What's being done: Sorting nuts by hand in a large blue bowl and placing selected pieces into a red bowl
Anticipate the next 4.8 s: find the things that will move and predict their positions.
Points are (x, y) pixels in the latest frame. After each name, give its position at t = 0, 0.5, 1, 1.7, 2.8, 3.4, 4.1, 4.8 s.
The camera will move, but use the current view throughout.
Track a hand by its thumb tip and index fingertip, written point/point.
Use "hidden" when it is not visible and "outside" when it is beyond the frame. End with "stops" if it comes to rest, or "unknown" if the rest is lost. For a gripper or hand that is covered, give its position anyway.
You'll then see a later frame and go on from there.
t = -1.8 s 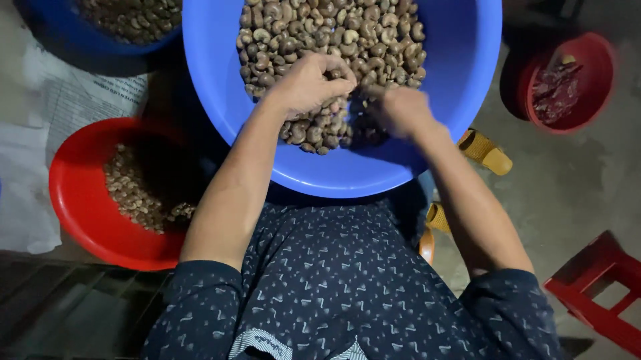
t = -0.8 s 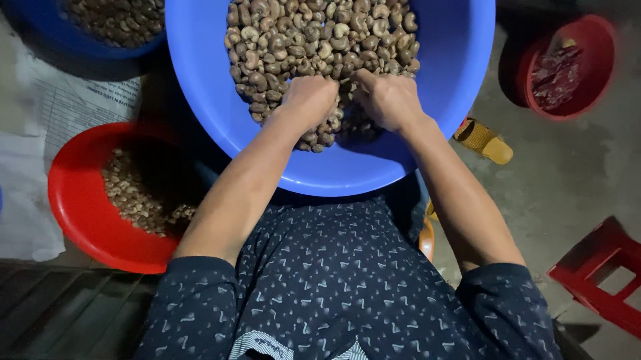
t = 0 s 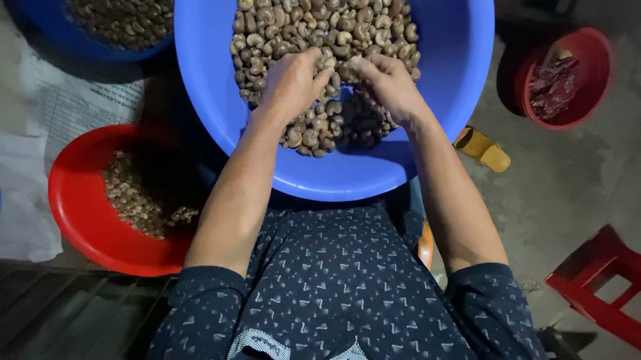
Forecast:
handful of cashew nuts: (369, 92) (343, 80) (347, 70) (527, 106) hidden hidden hidden hidden
left hand: (331, 72)/(320, 64) (349, 76)/(341, 63) (329, 51)/(339, 19) (347, 115)/(349, 109) (353, 106)/(343, 103) (327, 61)/(340, 63) (333, 115)/(331, 97) (347, 88)/(349, 89)
right hand: (353, 59)/(367, 78) (339, 47)/(319, 65) (345, 37)/(337, 54) (551, 88)/(532, 81) (469, 74)/(469, 64) (334, 118)/(343, 102) (392, 78)/(400, 89) (341, 131)/(335, 105)

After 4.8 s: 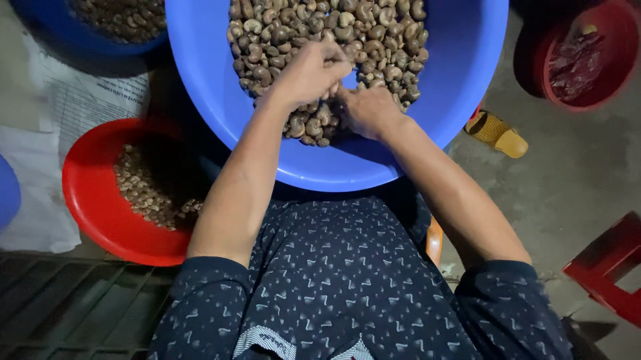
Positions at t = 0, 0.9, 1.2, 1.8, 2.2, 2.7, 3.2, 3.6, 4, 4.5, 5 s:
handful of cashew nuts: hidden (467, 61) (480, 62) (469, 59) (461, 57) (452, 54) (458, 48) (463, 43) (467, 38) (488, 48) (481, 51)
left hand: (347, 68)/(350, 70) (338, 121)/(340, 117) (335, 105)/(343, 95) (360, 44)/(355, 49) (354, 36)/(351, 45) (358, 84)/(354, 80) (369, 41)/(364, 50) (342, 11)/(344, 30) (369, 73)/(372, 74) (336, 83)/(348, 81) (347, 102)/(368, 98)
right hand: (344, 115)/(337, 88) (494, 25)/(475, 39) (501, 20)/(485, 38) (364, 104)/(368, 103) (355, 112)/(345, 101) (454, 39)/(442, 29) (383, 74)/(385, 68) (364, 78)/(370, 70) (474, 17)/(453, 18) (511, 6)/(490, 28) (496, 3)/(480, 33)

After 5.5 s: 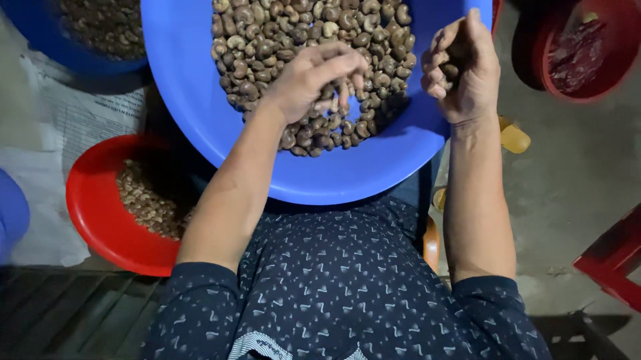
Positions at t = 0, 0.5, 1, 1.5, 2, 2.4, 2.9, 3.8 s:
handful of cashew nuts: (454, 63) (402, 79) (409, 74) (415, 69) (423, 64) (422, 66) (418, 67) (349, 80)
left hand: (357, 62)/(363, 74) (329, 109)/(351, 89) (329, 66)/(338, 68) (337, 58)/(338, 73) (353, 97)/(351, 101) (347, 104)/(367, 87) (363, 96)/(354, 86) (336, 77)/(347, 60)
right hand: (474, 10)/(446, 45) (396, 49)/(390, 59) (363, 110)/(366, 107) (344, 108)/(352, 102) (441, 40)/(417, 20) (441, 22)/(416, 41) (442, 25)/(414, 41) (363, 37)/(334, 51)

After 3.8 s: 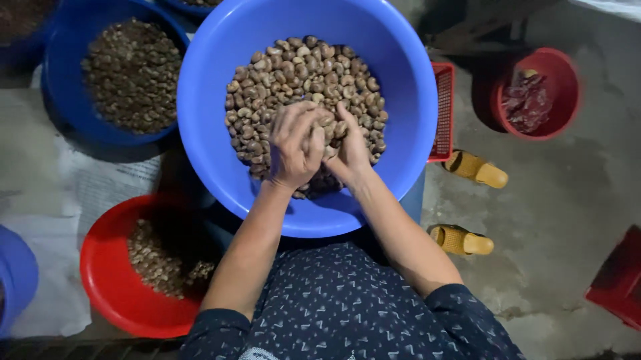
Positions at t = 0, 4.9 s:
left hand: (319, 127)/(327, 115) (350, 149)/(337, 158)

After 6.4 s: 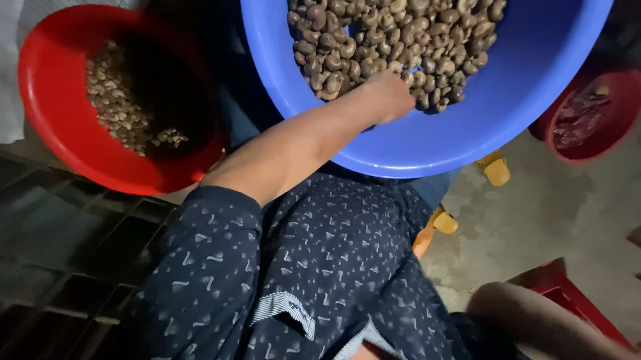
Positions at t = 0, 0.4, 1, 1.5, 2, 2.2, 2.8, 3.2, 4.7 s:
left hand: (392, 107)/(386, 111) (424, 91)/(423, 87) (452, 39)/(443, 36) (401, 88)/(398, 94) (405, 92)/(426, 92) (443, 102)/(438, 101) (437, 95)/(442, 94) (432, 107)/(429, 102) (392, 64)/(409, 64)

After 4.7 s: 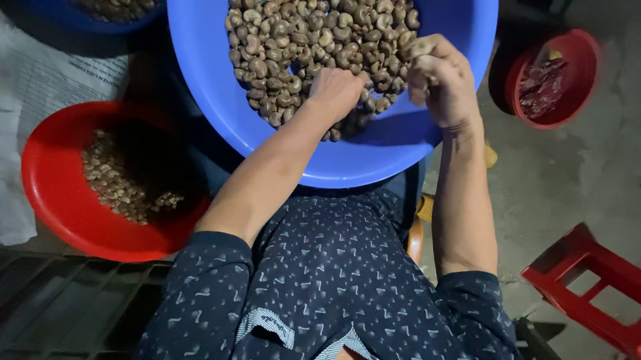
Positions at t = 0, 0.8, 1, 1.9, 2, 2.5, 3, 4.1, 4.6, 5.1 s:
handful of cashew nuts: (426, 68) hidden hidden (463, 58) (440, 54) (437, 55) (433, 55) (374, 78) (354, 53) (359, 56)
left hand: (340, 88)/(356, 84) (372, 36)/(374, 48) (377, 34)/(371, 49) (368, 86)/(372, 91) (368, 78)/(366, 80) (364, 66)/(352, 73) (351, 85)/(351, 82) (370, 37)/(368, 45) (387, 10)/(378, 24) outside
right hand: (416, 61)/(411, 55) (399, 94)/(394, 98) (389, 100)/(386, 104) (484, 12)/(460, 43) (443, 27)/(428, 47) (386, 85)/(388, 87) (438, 21)/(422, 34) (370, 78)/(374, 82) (353, 31)/(329, 52) (366, 17)/(347, 37)

